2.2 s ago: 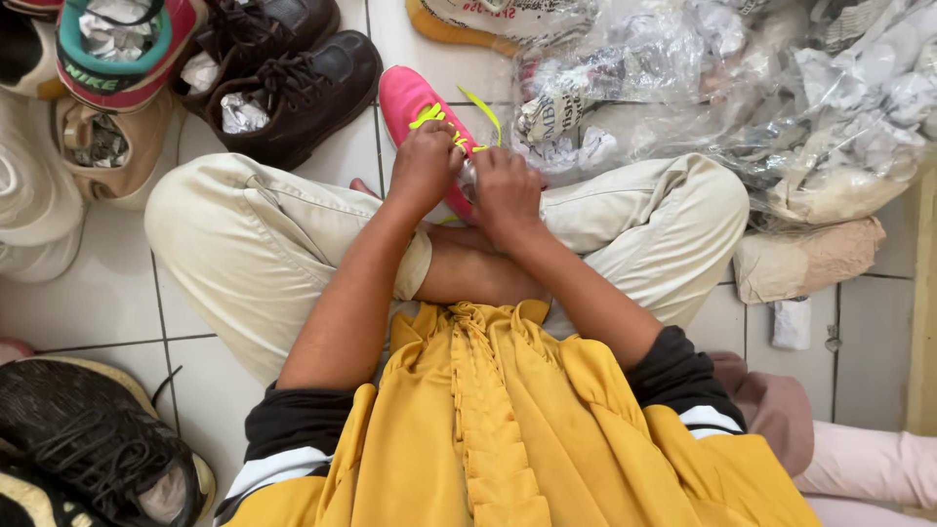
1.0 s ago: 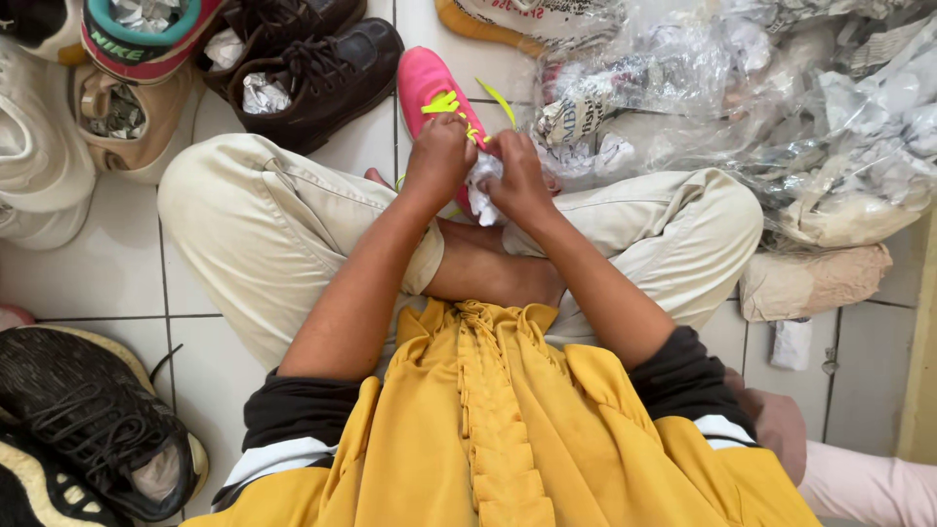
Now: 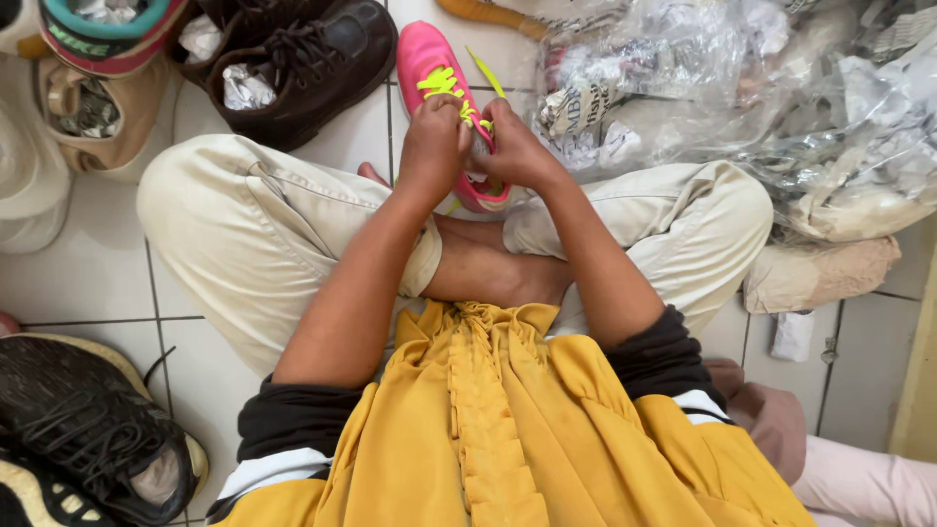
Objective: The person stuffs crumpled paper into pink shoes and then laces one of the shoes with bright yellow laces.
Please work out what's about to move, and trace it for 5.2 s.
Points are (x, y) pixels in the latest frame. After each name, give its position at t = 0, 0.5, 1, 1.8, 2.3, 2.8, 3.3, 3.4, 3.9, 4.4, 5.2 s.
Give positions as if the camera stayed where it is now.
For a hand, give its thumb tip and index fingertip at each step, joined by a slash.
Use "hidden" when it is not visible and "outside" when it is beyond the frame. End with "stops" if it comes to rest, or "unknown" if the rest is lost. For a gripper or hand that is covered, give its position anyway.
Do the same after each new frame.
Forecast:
pink sneaker: (447, 110) (452, 99) (452, 104) (451, 108) (446, 92) (465, 113) (467, 110) (466, 111) (463, 118) (459, 114) (465, 120)
crumpled white paper wad: (616, 143) (616, 143) (605, 147) (632, 108) (548, 138) (483, 161) (456, 167) (455, 167) (460, 172) (464, 172) (469, 176)
left hand: (461, 124)/(458, 117) (463, 118)/(460, 115) (463, 122)/(459, 110) (466, 127)/(460, 117) (466, 125)/(463, 121) (447, 172)/(439, 132) (433, 171)/(426, 147) (437, 164)/(424, 149) (456, 182)/(419, 157) (447, 180)/(429, 156) (464, 181)/(442, 166)
right hand: (469, 164)/(487, 129) (484, 173)/(498, 153) (548, 178)/(594, 149) (655, 145)/(676, 123) (486, 148)/(483, 148) (503, 174)/(503, 140) (458, 177)/(466, 142) (462, 183)/(471, 141) (465, 190)/(487, 156) (458, 179)/(491, 134) (477, 178)/(494, 140)

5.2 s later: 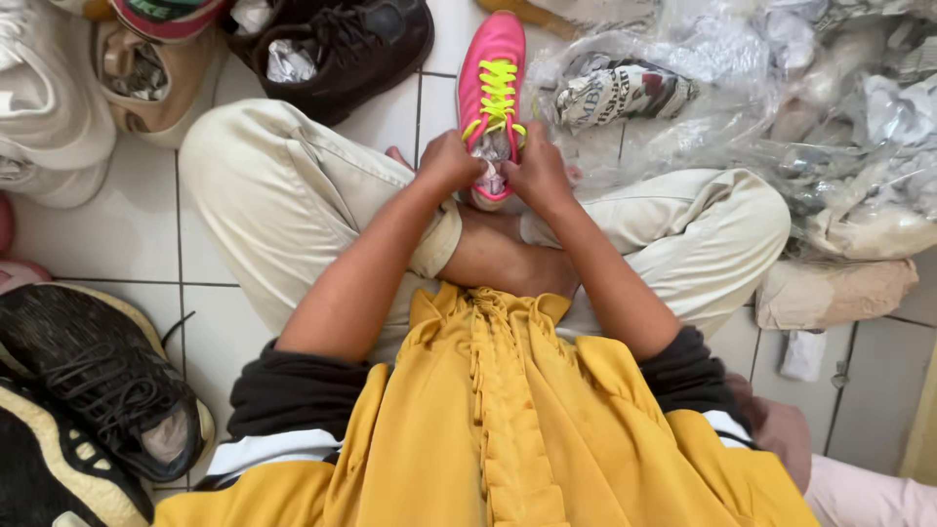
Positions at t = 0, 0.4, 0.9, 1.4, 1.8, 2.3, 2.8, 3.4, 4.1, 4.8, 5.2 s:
pink sneaker: (493, 108) (481, 98) (478, 94) (509, 112) stops
neon yellow shoelace: (496, 100) (496, 100) (482, 91) (512, 111) (516, 105) (518, 118) (520, 121) (545, 117) (524, 112) (529, 110) (537, 87)
left hand: (486, 170)/(466, 154) (498, 156)/(463, 138) (489, 155)/(465, 132) (492, 159)/(474, 139) (491, 129)/(490, 126) (458, 137)/(461, 137) (461, 140)/(448, 145) (497, 74)/(508, 68) (509, 174)/(495, 198) (485, 60)/(501, 68) (521, 99)/(518, 116)
right hand: (500, 166)/(520, 131) (505, 126)/(519, 118) (511, 122)/(506, 121) (520, 145)/(517, 149) (533, 136)/(533, 113) (547, 155)/(554, 152) (562, 150)/(567, 161) (606, 109)/(597, 105) (604, 108)/(643, 71) (557, 99)/(556, 108) (527, 92)/(539, 73)

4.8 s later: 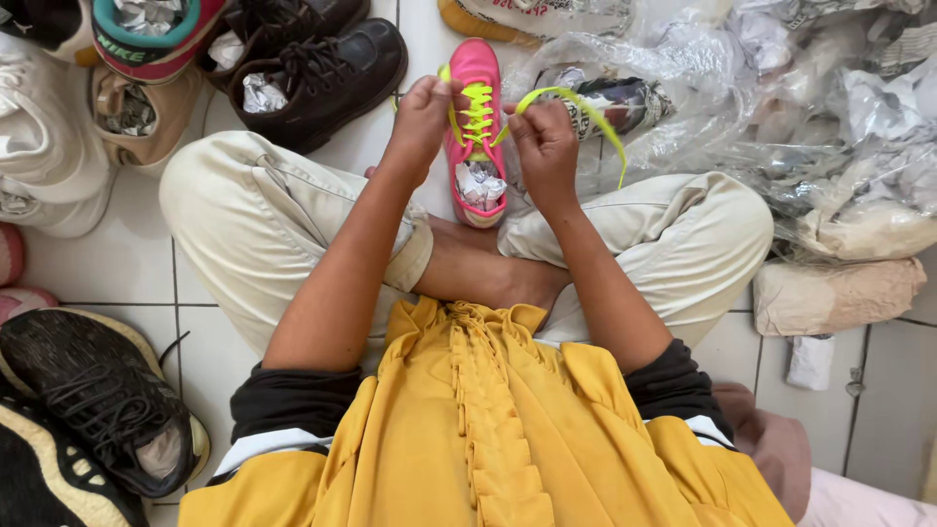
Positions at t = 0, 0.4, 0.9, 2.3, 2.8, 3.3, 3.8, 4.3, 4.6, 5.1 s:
neon yellow shoelace: (477, 129) (483, 109) (484, 112) (479, 140) (480, 144) (482, 149) (484, 149) (480, 145) (483, 140) (487, 119)
left hand: (446, 82)/(462, 89) (482, 117)/(481, 133) (488, 118)/(475, 120) (313, 119)/(319, 122) (462, 154)/(458, 146) (449, 154)/(442, 150) (448, 152)/(440, 150) (444, 165)/(439, 167) (444, 112)/(451, 113) (477, 130)/(480, 92)
right hand: (512, 116)/(512, 125) (486, 110)/(495, 91) (495, 124)/(491, 128) (616, 142)/(633, 145) (500, 149)/(501, 145) (517, 152)/(519, 154) (517, 156)/(521, 158) (510, 154)/(517, 158) (526, 129)/(532, 151) (505, 128)/(508, 111)

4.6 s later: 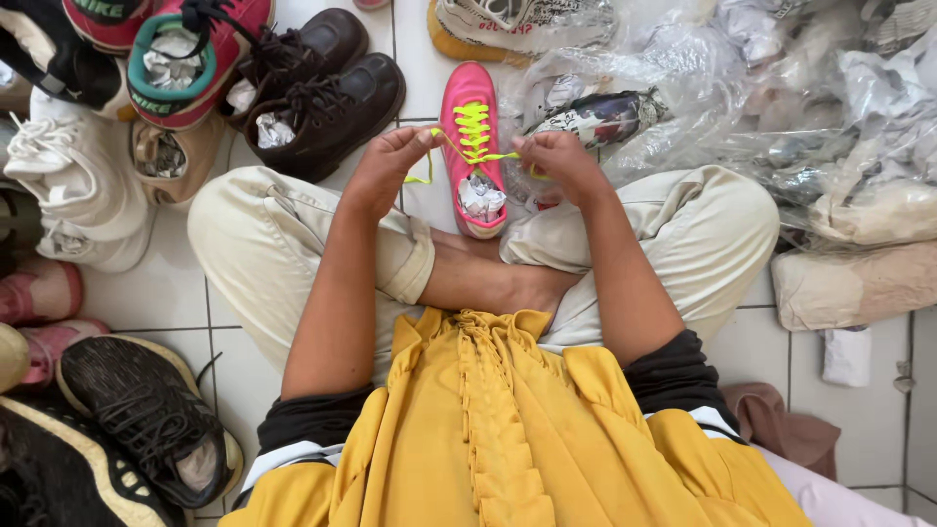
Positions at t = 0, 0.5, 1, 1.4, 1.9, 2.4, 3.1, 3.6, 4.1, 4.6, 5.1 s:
neon yellow shoelace: (474, 154) (478, 134) (475, 130) (472, 135) (476, 144) (481, 147) stops
left hand: (433, 131)/(441, 132) (470, 145)/(471, 109) (471, 142)/(460, 119) (472, 145)/(465, 122) (469, 148)/(458, 119) (480, 145)/(462, 145) (413, 157)/(402, 166) (421, 166)/(430, 156) (414, 167)/(421, 162) (407, 147)/(418, 145) (397, 151)/(401, 154)
right hand: (515, 140)/(523, 160) (493, 140)/(494, 124) (483, 137)/(490, 120) (473, 147)/(473, 134) (483, 144)/(482, 155) (483, 143)/(487, 153) (512, 142)/(511, 142) (519, 151)/(519, 148) (543, 138)/(543, 137) (548, 144)/(531, 128) (534, 142)/(536, 141)

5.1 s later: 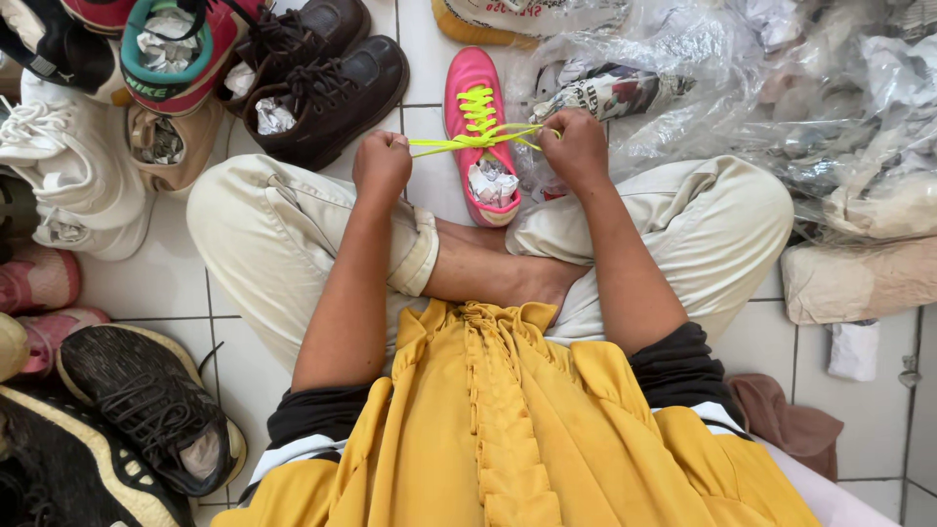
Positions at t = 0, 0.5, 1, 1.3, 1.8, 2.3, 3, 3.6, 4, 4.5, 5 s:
neon yellow shoelace: (483, 141) (478, 141) (482, 141) (479, 141) (480, 140) (482, 136) (478, 142) (470, 128) (472, 123) (470, 122) (477, 129)
left hand: (400, 139)/(404, 142) (375, 139)/(389, 141) (379, 133)/(389, 138) (378, 122)/(388, 127) (430, 121)/(422, 148) (459, 143)/(447, 180) (461, 149)/(459, 169) (478, 128)/(484, 145) (465, 137)/(454, 103) (461, 142)/(458, 103) (471, 136)/(471, 131)
right hand: (541, 131)/(543, 130) (555, 128)/(555, 131) (564, 127)/(565, 127) (564, 116)/(566, 114) (504, 135)/(520, 160) (500, 125)/(506, 130) (502, 133)/(505, 136) (477, 123)/(472, 126) (478, 124)/(487, 106) (468, 139)/(464, 129) (481, 135)/(476, 141)

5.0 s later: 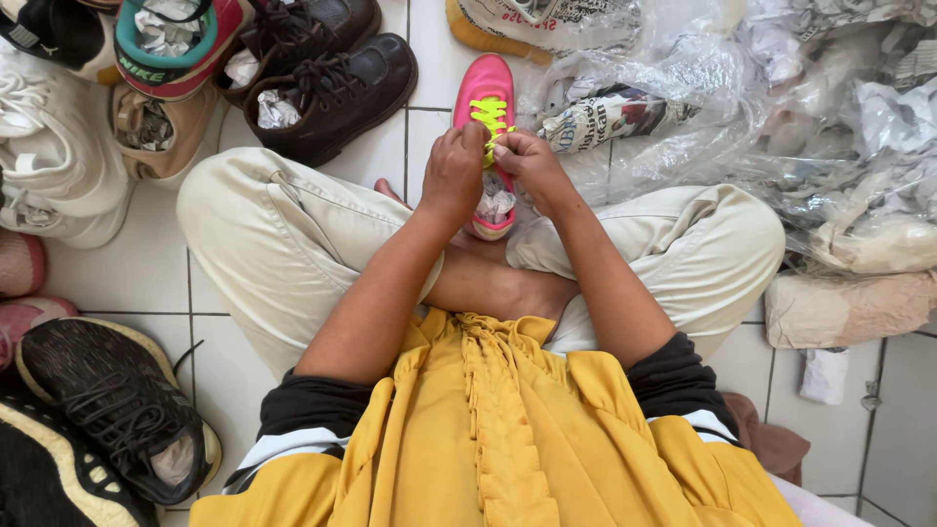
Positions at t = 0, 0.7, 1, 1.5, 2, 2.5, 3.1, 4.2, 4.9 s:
left hand: (483, 146)/(485, 141) (487, 153)/(475, 155) (470, 156)/(460, 161) (466, 155)/(471, 168) (489, 156)/(488, 144) (497, 148)/(493, 120) (505, 150)/(507, 141) (491, 145)/(488, 147) (482, 151)/(475, 102)
right hand: (493, 146)/(487, 151) (493, 143)/(490, 152) (511, 147)/(507, 138) (513, 152)/(513, 149) (508, 157)/(517, 156) (514, 159)/(522, 164) (525, 129)/(522, 114) (494, 131)/(493, 124) (497, 138)/(495, 131)

